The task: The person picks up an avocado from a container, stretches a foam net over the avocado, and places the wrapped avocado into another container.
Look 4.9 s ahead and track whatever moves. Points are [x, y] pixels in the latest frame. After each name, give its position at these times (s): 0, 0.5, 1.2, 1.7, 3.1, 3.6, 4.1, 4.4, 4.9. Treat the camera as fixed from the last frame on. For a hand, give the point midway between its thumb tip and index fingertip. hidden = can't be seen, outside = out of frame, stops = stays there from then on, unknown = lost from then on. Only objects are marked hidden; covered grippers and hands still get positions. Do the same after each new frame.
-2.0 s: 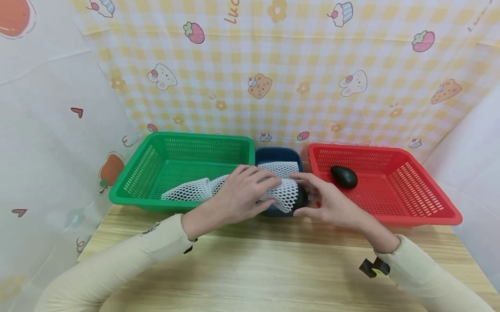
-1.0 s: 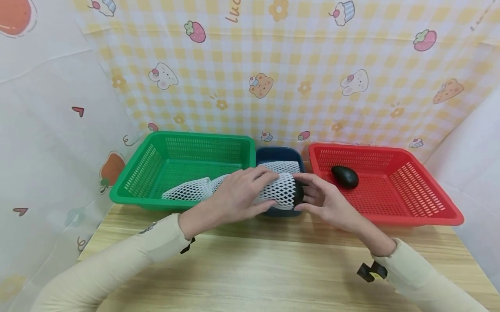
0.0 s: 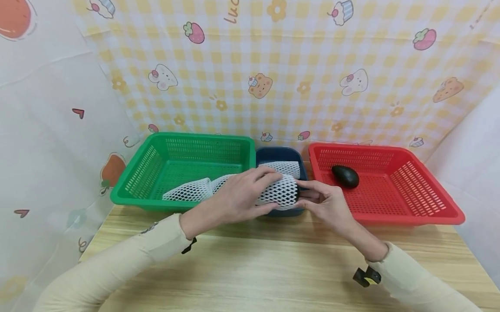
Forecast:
dark avocado: [282, 192] [279, 194] [278, 196] [279, 195] [278, 195] [277, 195] [271, 193] [268, 192] [258, 185]
white foam net: [278, 192] [277, 194] [277, 196] [278, 195] [278, 195] [278, 195] [271, 193] [269, 192] [260, 186]
left hand: [279, 193] [278, 196] [278, 197] [280, 197] [283, 198] [282, 199] [276, 197] [273, 197] [262, 189]
right hand: [294, 196] [293, 198] [293, 199] [292, 197] [285, 195] [283, 197] [276, 196] [274, 197] [264, 188]

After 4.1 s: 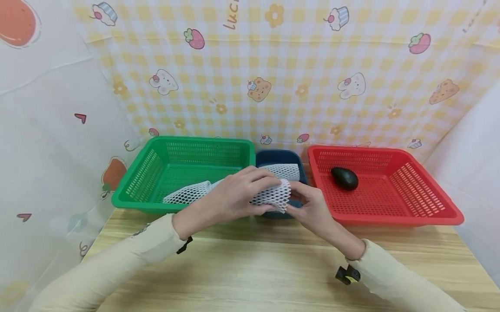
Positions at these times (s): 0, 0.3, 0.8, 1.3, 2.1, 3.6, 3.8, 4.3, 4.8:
dark avocado: [270, 194] [267, 193] [258, 187] [236, 171] [213, 162] stops
white foam net: [271, 194] [269, 193] [260, 187] [237, 171] [213, 163] stops
left hand: [275, 199] [273, 198] [261, 191] [239, 172] [227, 161] [270, 214] stops
right hand: [276, 198] [274, 198] [263, 189] [241, 173] [292, 163] [343, 173] [343, 173] [344, 171] [340, 176]

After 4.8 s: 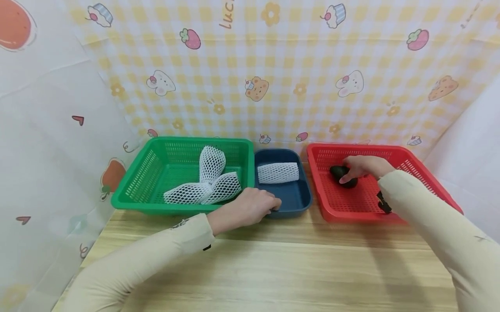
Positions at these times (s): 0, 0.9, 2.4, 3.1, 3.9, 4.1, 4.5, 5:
dark avocado: [343, 176] [346, 164] [303, 219] [294, 249] stops
left hand: [269, 213] [269, 213] [271, 213] [270, 213] [286, 187] [291, 177] [293, 168] [292, 172]
right hand: [340, 174] [344, 164] [301, 223] [294, 252] stops

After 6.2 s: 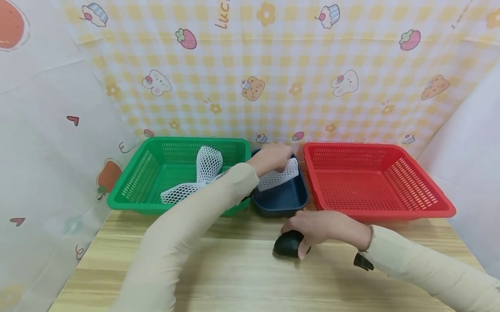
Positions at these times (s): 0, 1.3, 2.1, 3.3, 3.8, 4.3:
dark avocado: [290, 244] [290, 244] [302, 192] [286, 179] stops
white foam net: [277, 175] [239, 184] [237, 190] [248, 186] [252, 186] [255, 185]
left hand: [283, 166] [243, 176] [242, 181] [260, 177] stops
right hand: [289, 252] [288, 249] [299, 198] [283, 183] [277, 184] [277, 186]

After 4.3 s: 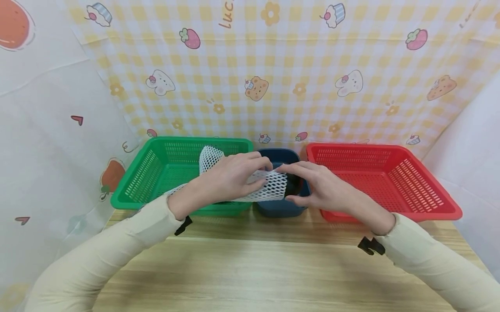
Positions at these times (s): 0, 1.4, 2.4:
dark avocado: [288, 184] [288, 183] [279, 180]
white foam net: [259, 186] [269, 183] [268, 181]
right hand: [281, 187] [290, 184] [288, 181]

